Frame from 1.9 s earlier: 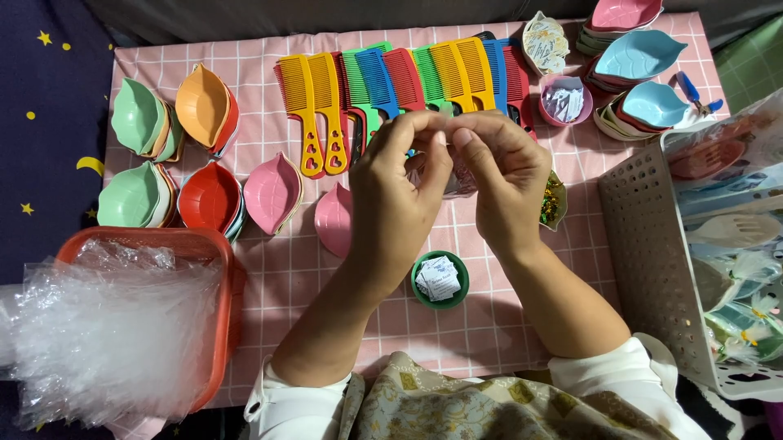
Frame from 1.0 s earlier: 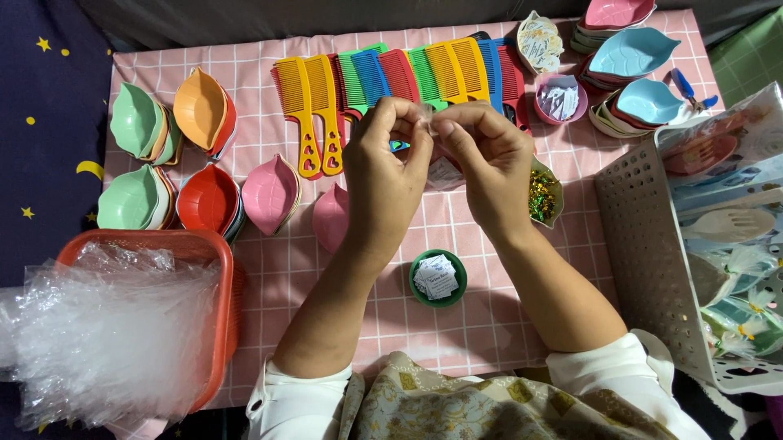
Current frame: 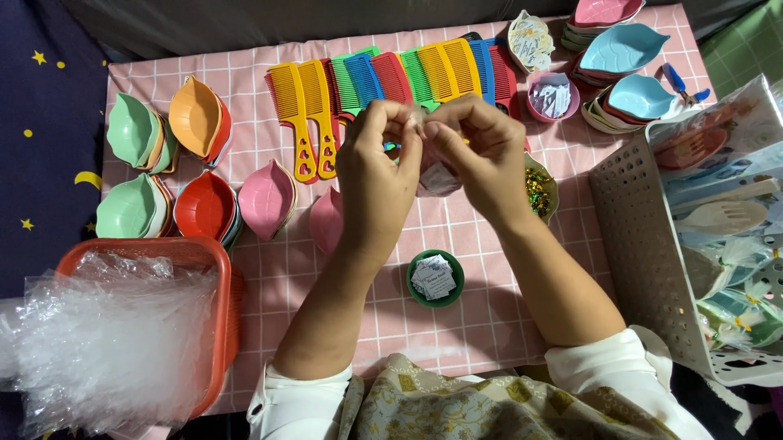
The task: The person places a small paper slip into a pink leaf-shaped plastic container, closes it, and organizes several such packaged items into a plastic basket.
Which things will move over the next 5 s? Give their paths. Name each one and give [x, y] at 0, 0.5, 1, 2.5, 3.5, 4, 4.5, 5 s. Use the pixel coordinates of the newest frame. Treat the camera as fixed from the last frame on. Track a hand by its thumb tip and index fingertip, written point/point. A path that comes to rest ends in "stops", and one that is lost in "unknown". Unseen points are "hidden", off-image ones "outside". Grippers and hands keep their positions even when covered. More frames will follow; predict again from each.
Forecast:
pink leaf dish in clear bag: [438, 169] [439, 174] [432, 172] [446, 177] [435, 212] [418, 177] [399, 165] [364, 167]
left hand: [410, 121]/[409, 121] [423, 127]/[423, 128] [419, 126]/[419, 127] [434, 140]/[433, 143] [462, 163]/[478, 134] [399, 119]/[422, 111] [356, 102]/[381, 94] [299, 98]/[321, 86]
right hand: [421, 129]/[423, 119] [429, 122]/[416, 115] [431, 127]/[431, 103] [436, 140]/[450, 130] [464, 142]/[465, 125] [469, 128]/[456, 106] [436, 151]/[425, 127] [438, 174]/[424, 166]

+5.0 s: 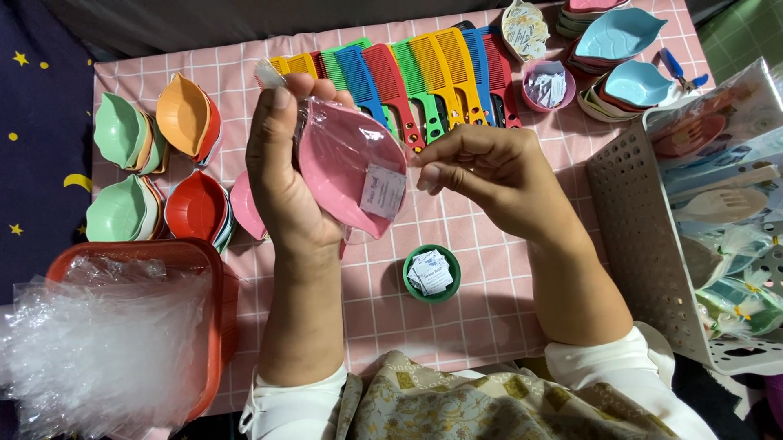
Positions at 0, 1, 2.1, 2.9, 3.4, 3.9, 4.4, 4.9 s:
pink leaf dish in clear bag: [352, 167] [331, 152] [338, 152] [336, 152] [356, 154] [382, 162] [393, 168] [398, 172]
left hand: [279, 98]/[303, 85] [243, 112]/[267, 104] [251, 108]/[271, 101] [288, 103]/[313, 107] [305, 97]/[326, 94] [312, 93]/[337, 94] [328, 96]/[355, 98] [337, 98]/[366, 104]
right hand: [430, 173]/[415, 164] [358, 219]/[381, 135] [374, 198]/[390, 143] [373, 187]/[344, 145] [371, 203]/[376, 146] [541, 199]/[548, 187] [549, 187]/[551, 187] [560, 182]/[561, 172]

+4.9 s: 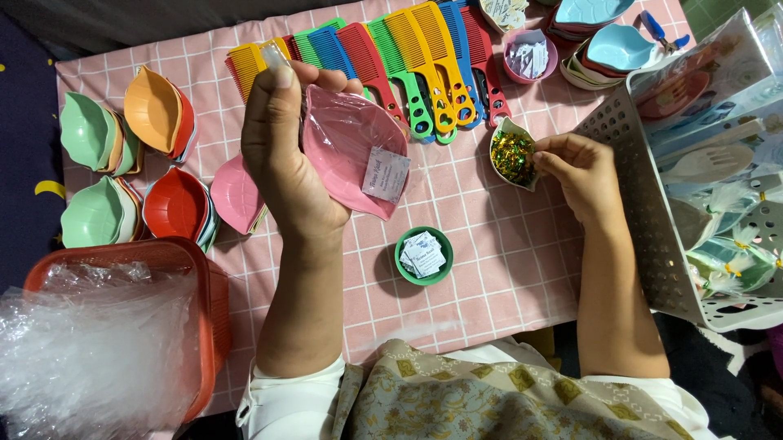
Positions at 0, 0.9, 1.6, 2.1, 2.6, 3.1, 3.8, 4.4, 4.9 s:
pink leaf dish in clear bag: [355, 152] [356, 154] [416, 192] hidden hidden hidden hidden [386, 164] [400, 163]
gold twist tie: hidden hidden [490, 140] [431, 105] [425, 122] [425, 126] [392, 100] [379, 125] [389, 108]
left hand: [280, 77]/[313, 82] [283, 79]/[316, 86] [432, 156]/[448, 174] [386, 136]/[397, 134] [402, 139]/[410, 139] [407, 147]/[410, 141] [374, 103]/[374, 111] [376, 107]/[394, 103] [383, 124]/[398, 106]
right hand: [536, 156]/[536, 146] [527, 165]/[525, 164] [501, 146]/[492, 144] [450, 106]/[437, 107] [431, 117]/[421, 121] [443, 113]/[420, 123] [387, 100]/[404, 116] [390, 124]/[394, 119] [394, 119]/[401, 117]

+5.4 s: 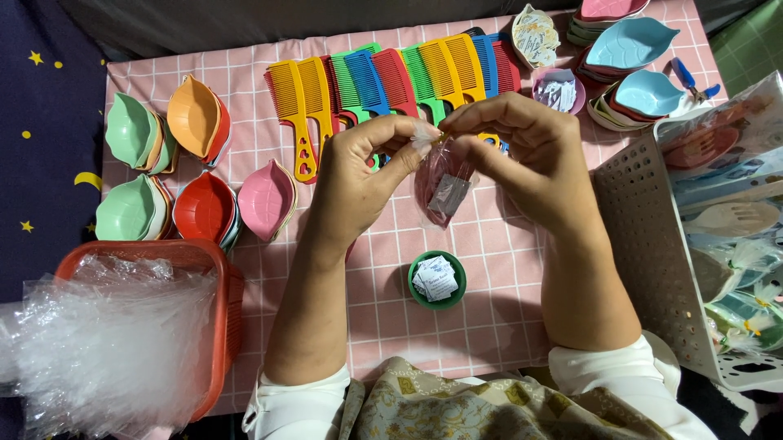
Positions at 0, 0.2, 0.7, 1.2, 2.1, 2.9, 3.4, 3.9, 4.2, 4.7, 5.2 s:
pink leaf dish in clear bag: [443, 185] [439, 187] [426, 166] [438, 135] [446, 179] [452, 183] [450, 211] [434, 215] [438, 197] [439, 191] [441, 172]
gold twist tie: [440, 138] [440, 139] hidden hidden [456, 157] [462, 151] [440, 157] [425, 151] [423, 144] [435, 157] [433, 168]
left hand: [428, 144]/[435, 136] [430, 142]/[439, 137] [421, 139]/[431, 123] [427, 156]/[441, 141] [444, 165]/[451, 158] [447, 158]/[451, 150] [430, 150]/[435, 147] [415, 139]/[423, 133] [412, 135]/[423, 129] [426, 139]/[420, 125] [441, 149]/[432, 125]
right hand: [457, 145]/[456, 126] [446, 144]/[445, 132] [440, 141]/[454, 149] [441, 163]/[453, 161] [471, 161]/[469, 156] [471, 155]/[474, 149] [451, 148]/[460, 152] [427, 170]/[425, 152] [420, 161]/[425, 158] [443, 135]/[437, 143] [456, 127]/[452, 128]

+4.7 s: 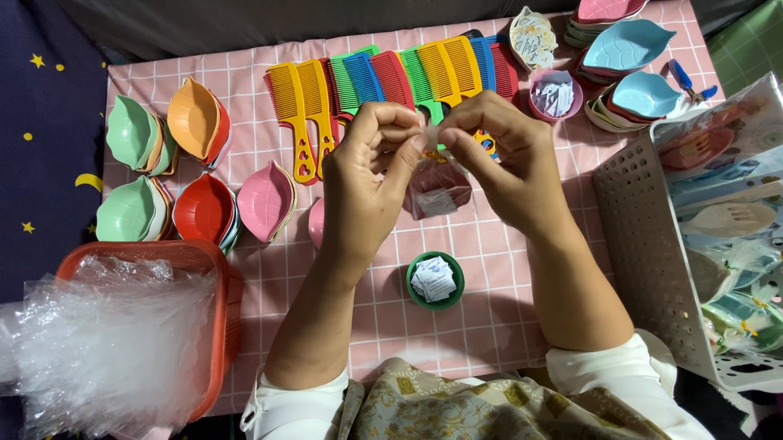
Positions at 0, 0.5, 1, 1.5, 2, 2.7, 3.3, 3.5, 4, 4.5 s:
pink leaf dish in clear bag: [438, 187] [439, 168] [454, 173] [454, 205] [446, 200] [443, 201] [460, 192] [472, 191] [432, 209] [421, 189]
gold twist tie: [434, 154] [432, 166] [431, 174] [429, 180] [426, 180] [426, 180] [440, 167] [448, 157] [405, 178] hidden
left hand: [425, 136]/[419, 122] [439, 146]/[431, 122] [423, 125]/[394, 89] [356, 186]/[356, 164] [329, 196]/[329, 177] [337, 194]/[339, 177] [351, 198]/[354, 181] [383, 202]/[381, 182] [398, 181]/[397, 176] [411, 179]/[410, 169]
right hand: [442, 132]/[436, 140] [454, 123]/[450, 125] [440, 113]/[433, 117] [470, 166]/[452, 146] [441, 230]/[435, 190] [437, 228]/[431, 193] [455, 221]/[451, 189] [459, 213]/[461, 183] [412, 229]/[420, 203] [416, 168]/[406, 164]

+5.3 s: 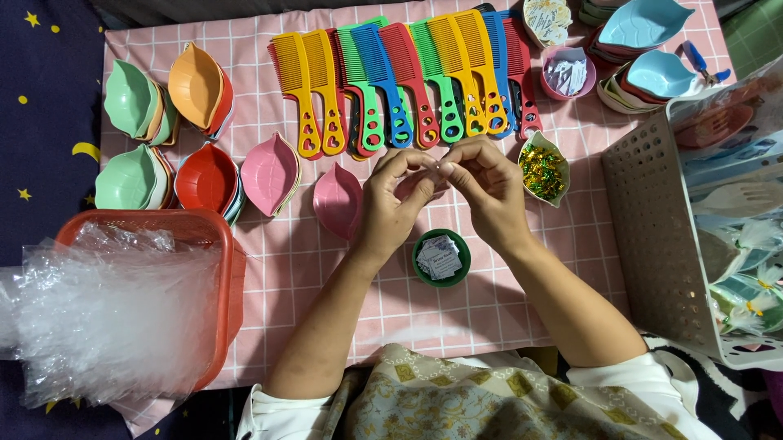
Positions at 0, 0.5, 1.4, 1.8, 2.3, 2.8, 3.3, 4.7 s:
pink leaf dish in clear bag: [422, 186] [427, 184] [475, 200] [477, 188] [473, 185] [477, 184] [470, 194] outside
left hand: [437, 175]/[438, 168] [437, 178]/[432, 149] [390, 158]/[375, 131] [384, 158]/[377, 135] [373, 156]/[370, 135] [372, 156]/[369, 135] [368, 163]/[367, 141] [340, 179]/[339, 165]
right hand: [439, 166]/[442, 165] [449, 161]/[451, 158] [486, 184]/[481, 158] [468, 225]/[460, 186] [467, 220]/[458, 186] [462, 222]/[458, 185] [461, 193]/[473, 149] outside

